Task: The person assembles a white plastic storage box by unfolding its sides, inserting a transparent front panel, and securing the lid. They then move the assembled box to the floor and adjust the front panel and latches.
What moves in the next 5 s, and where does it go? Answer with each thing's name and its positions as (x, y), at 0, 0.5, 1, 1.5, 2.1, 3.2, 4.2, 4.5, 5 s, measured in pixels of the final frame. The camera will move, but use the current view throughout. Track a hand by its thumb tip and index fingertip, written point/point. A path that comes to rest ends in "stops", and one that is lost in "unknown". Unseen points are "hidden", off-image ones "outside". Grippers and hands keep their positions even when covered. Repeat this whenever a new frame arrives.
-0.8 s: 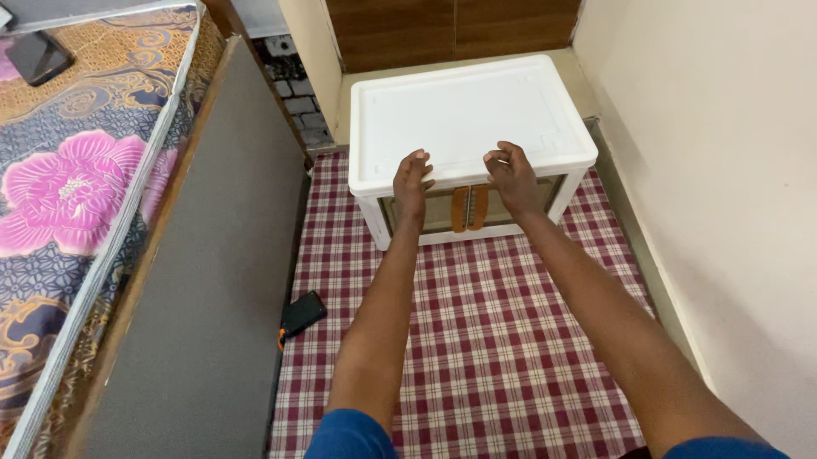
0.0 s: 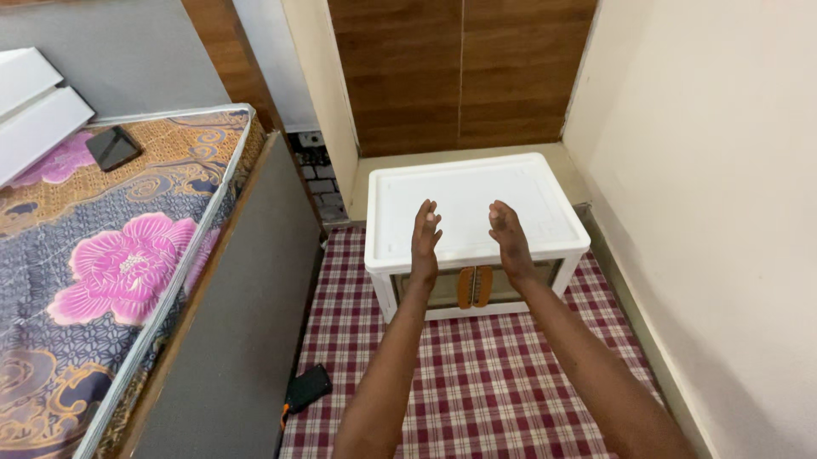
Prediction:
left hand: (430, 217)/(426, 201) (415, 210)/(413, 194) (398, 176)/(399, 160) outside/(333, 16) unknown
right hand: (495, 213)/(496, 203) (488, 201)/(485, 191) (487, 165)/(478, 159) outside/(475, 7) unknown

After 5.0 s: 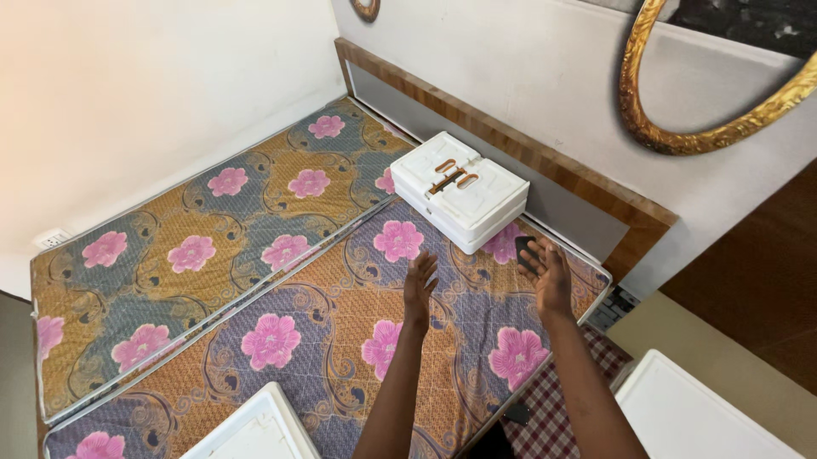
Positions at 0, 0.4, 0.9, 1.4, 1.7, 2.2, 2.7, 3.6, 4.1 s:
folded white plastic storage box with brown handles: (457, 182) (457, 182) (457, 182) (457, 182) (457, 182) (457, 182) (473, 199) (455, 200) (419, 217)
left hand: (411, 266)/(425, 253) (431, 234)/(439, 229) (450, 224)/(454, 225) (465, 215)/(460, 224) (474, 209)/(466, 221) (480, 217)/(460, 218) (465, 207)/(464, 217) (430, 212)/(433, 217) (398, 240)/(394, 239)
right hand: (553, 247)/(543, 238) (551, 211)/(539, 212) (532, 208)/(522, 212) (513, 205)/(503, 220) (491, 206)/(494, 217) (484, 216)/(487, 216) (491, 215)/(494, 219) (503, 222)/(502, 223) (495, 223)/(492, 222)

